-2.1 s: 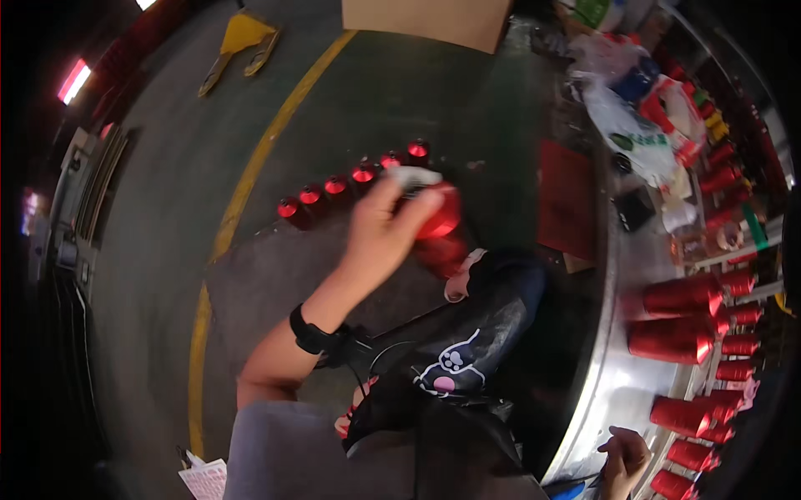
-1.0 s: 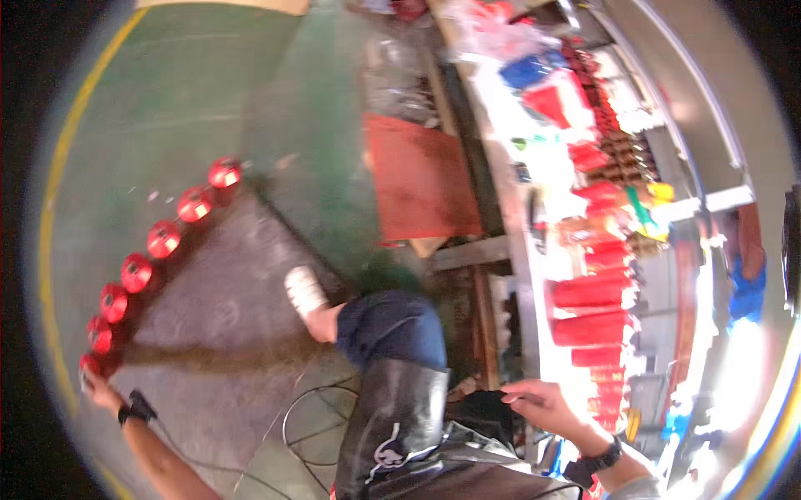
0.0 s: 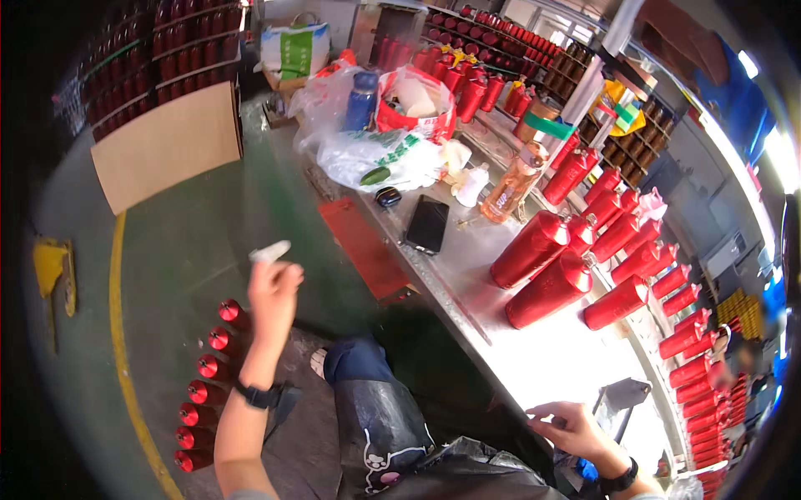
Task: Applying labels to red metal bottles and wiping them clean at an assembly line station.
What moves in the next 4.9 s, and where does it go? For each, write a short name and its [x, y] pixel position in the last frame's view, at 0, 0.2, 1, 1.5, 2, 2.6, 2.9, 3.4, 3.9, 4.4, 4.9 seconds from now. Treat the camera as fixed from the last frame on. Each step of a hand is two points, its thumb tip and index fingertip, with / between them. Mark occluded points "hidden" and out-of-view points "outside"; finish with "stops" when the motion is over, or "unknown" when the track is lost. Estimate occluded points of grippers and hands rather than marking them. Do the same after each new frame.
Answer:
green cucumber piece: [374, 176] [374, 176] [361, 167] [453, 229] hidden hidden hidden hidden hidden [607, 328] [368, 163]
left hand: [293, 268]/[285, 246] [355, 189]/[345, 176] [357, 167]/[340, 164] [447, 246]/[437, 207] [614, 461]/[652, 407] [635, 478]/[661, 457] [637, 482]/[668, 462] [652, 485]/[677, 464] [655, 479]/[692, 447] [613, 315]/[611, 264] [365, 162]/[344, 155]
right hand: [537, 426]/[532, 414] [583, 426]/[580, 416] [593, 419]/[590, 414] [588, 422]/[585, 417] [585, 437]/[583, 428] [589, 455]/[589, 444] [590, 458]/[589, 449] [593, 462]/[594, 451] [595, 463]/[595, 453] [593, 457]/[593, 447] [603, 440]/[601, 435]

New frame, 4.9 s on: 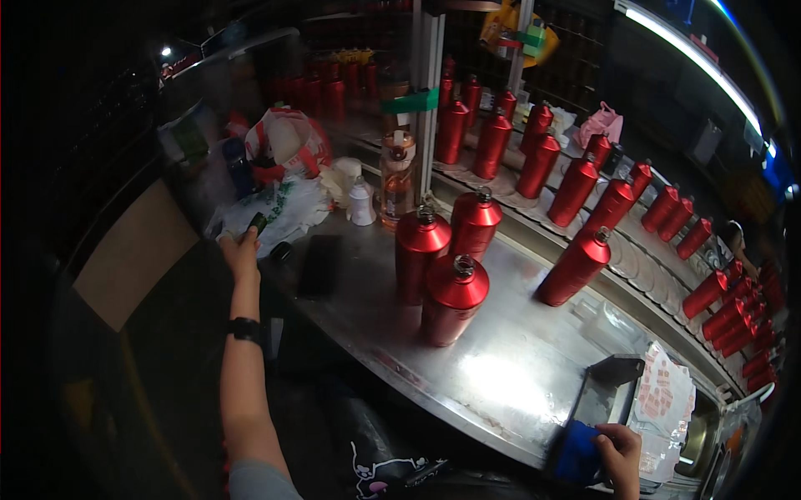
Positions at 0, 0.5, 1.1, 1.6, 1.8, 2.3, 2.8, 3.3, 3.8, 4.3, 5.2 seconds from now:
green cucumber piece: [257, 225] [272, 234] hidden hidden hidden hidden hidden hidden hidden hidden hidden
red metal bottle: [574, 267] [574, 267] [574, 267] [569, 268] [571, 267] [569, 304] [618, 417] [614, 423] [595, 429] [588, 422] [583, 413]
left hand: [253, 226]/[238, 227] [265, 238]/[246, 233] [550, 361]/[552, 310] [575, 255]/[561, 211] [573, 252]/[563, 213] [566, 281]/[548, 233] [629, 404]/[619, 339] [632, 403]/[622, 359] [631, 398]/[611, 375] [625, 391]/[602, 374] [590, 428]/[581, 371]
right hand: [600, 438]/[599, 431] [598, 434]/[598, 426] [604, 448]/[604, 437] [605, 455]/[604, 443] [607, 457]/[606, 446] [610, 462]/[607, 450] [604, 463]/[602, 452] [602, 459]/[601, 449] [606, 455]/[605, 445] [603, 453]/[602, 443] [608, 448]/[611, 431]

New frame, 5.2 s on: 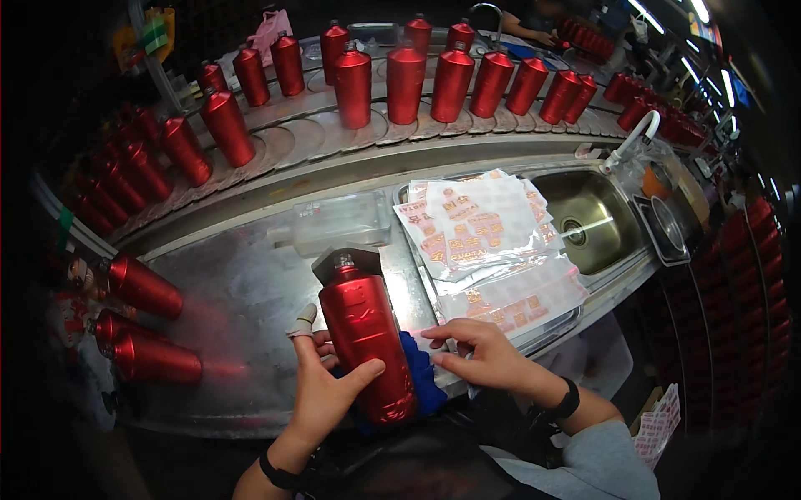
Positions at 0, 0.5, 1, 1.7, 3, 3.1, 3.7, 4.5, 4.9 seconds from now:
red metal bottle: [368, 343] [366, 339] [364, 342] [354, 339] [347, 340] [347, 340] [344, 340] [328, 338] [318, 338]
clear label with gold print: hidden hidden [453, 182] [469, 185] [492, 243] [480, 252] [320, 321] [326, 315] [316, 318]
small dark blue scraper: hidden [500, 252] [472, 202] [500, 212] [530, 288] [519, 297] [368, 327] hidden hidden
left hand: [376, 364]/[313, 309] [379, 359]/[323, 308] [380, 366]/[322, 317] [369, 364]/[320, 312] [339, 356]/[294, 305] [338, 355]/[297, 305] [309, 336]/[293, 305] [304, 330]/[288, 301] [302, 329]/[288, 297]
right hand: [439, 357]/[426, 335] [480, 219]/[475, 211] [447, 188]/[448, 172] [484, 180]/[489, 178] [523, 240]/[527, 236] [507, 250]/[511, 245] [326, 296]/[335, 287] [346, 304]/[353, 289] [324, 335]/[347, 297]

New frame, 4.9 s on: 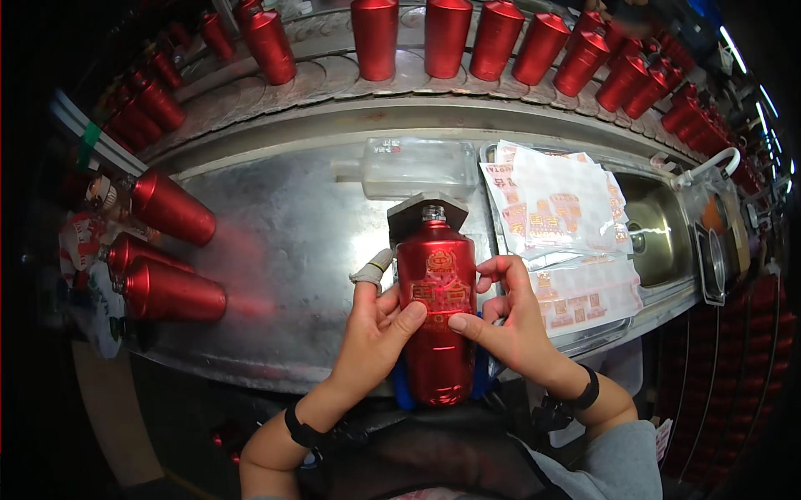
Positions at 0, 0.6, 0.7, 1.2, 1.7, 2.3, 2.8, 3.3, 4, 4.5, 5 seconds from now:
red metal bottle: [438, 317] [428, 313] [425, 312] [406, 307] [393, 305] [382, 301] [375, 299] [368, 298] [357, 296] [354, 297] [348, 295]
clear label with gold print: [439, 291] [429, 287] [426, 286] [406, 287] [393, 284] [382, 282] [375, 279] [369, 278] [358, 274] [355, 272] [350, 272]
left hand: [423, 306]/[393, 254] [413, 306]/[384, 254] [414, 309]/[382, 254] [400, 309]/[370, 254] [388, 308]/[362, 253] unknown
right hand: [453, 318]/[481, 271] [453, 291]/[474, 259] [448, 277]/[467, 249] [411, 264]/[439, 238] [394, 266]/[425, 238] [382, 257]/[415, 235] [373, 254]/[404, 234] [369, 242]/[399, 229] [357, 250]/[382, 228] [366, 238]/[379, 229] [348, 246]/[371, 227]

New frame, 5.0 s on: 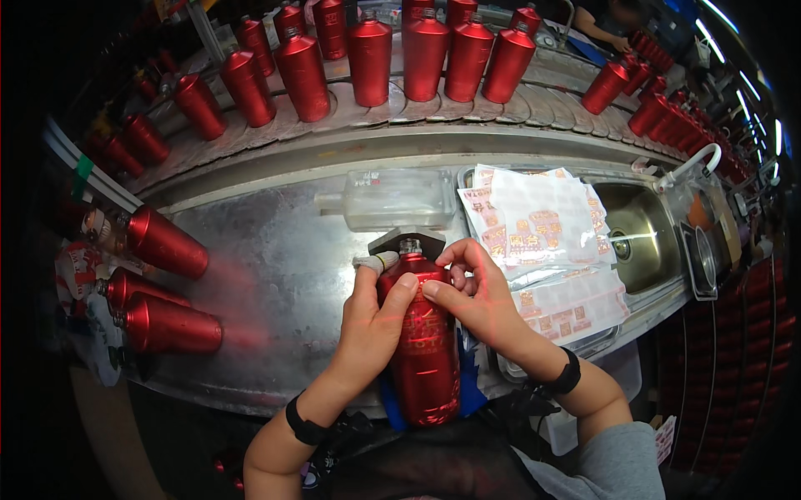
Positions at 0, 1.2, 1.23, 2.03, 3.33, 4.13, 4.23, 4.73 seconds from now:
red metal bottle: [422, 341] [389, 340] stops
clear label with gold print: [422, 316] [389, 315] stops
left hand: [408, 276]/[398, 258] [373, 277]/[372, 260] [371, 277]/[371, 260] [369, 276]/[365, 258] [377, 314]/[352, 272] [377, 348]/[351, 290] [372, 348]/[348, 288] [373, 310]/[343, 259]
right hand: [422, 288]/[440, 265] [401, 280]/[414, 271] [399, 284]/[413, 273] [395, 276]/[408, 263] [391, 313]/[414, 262] [398, 345]/[422, 265] [398, 346]/[421, 267] [397, 308]/[415, 261]

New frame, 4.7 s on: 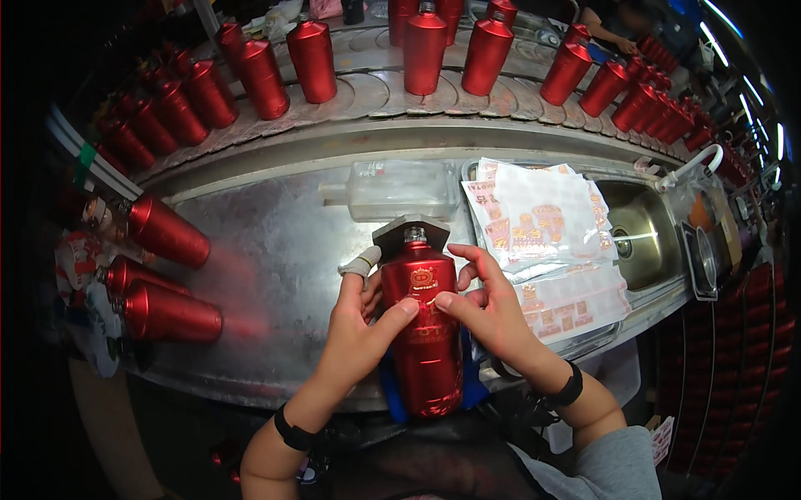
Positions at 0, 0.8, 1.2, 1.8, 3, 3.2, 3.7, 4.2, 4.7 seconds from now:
left hand: [415, 303]/[379, 251] [418, 273]/[397, 245] [435, 291]/[397, 248] [437, 294]/[398, 247] [437, 300]/[397, 254] [438, 304]/[397, 257] unknown
right hand: [438, 301]/[451, 254] [438, 277]/[441, 250] [446, 279]/[445, 249] [447, 277]/[443, 251] [455, 282]/[444, 262] [454, 282]/[449, 264] [450, 275]/[452, 265] [457, 276]/[453, 266] [456, 275]/[460, 270]

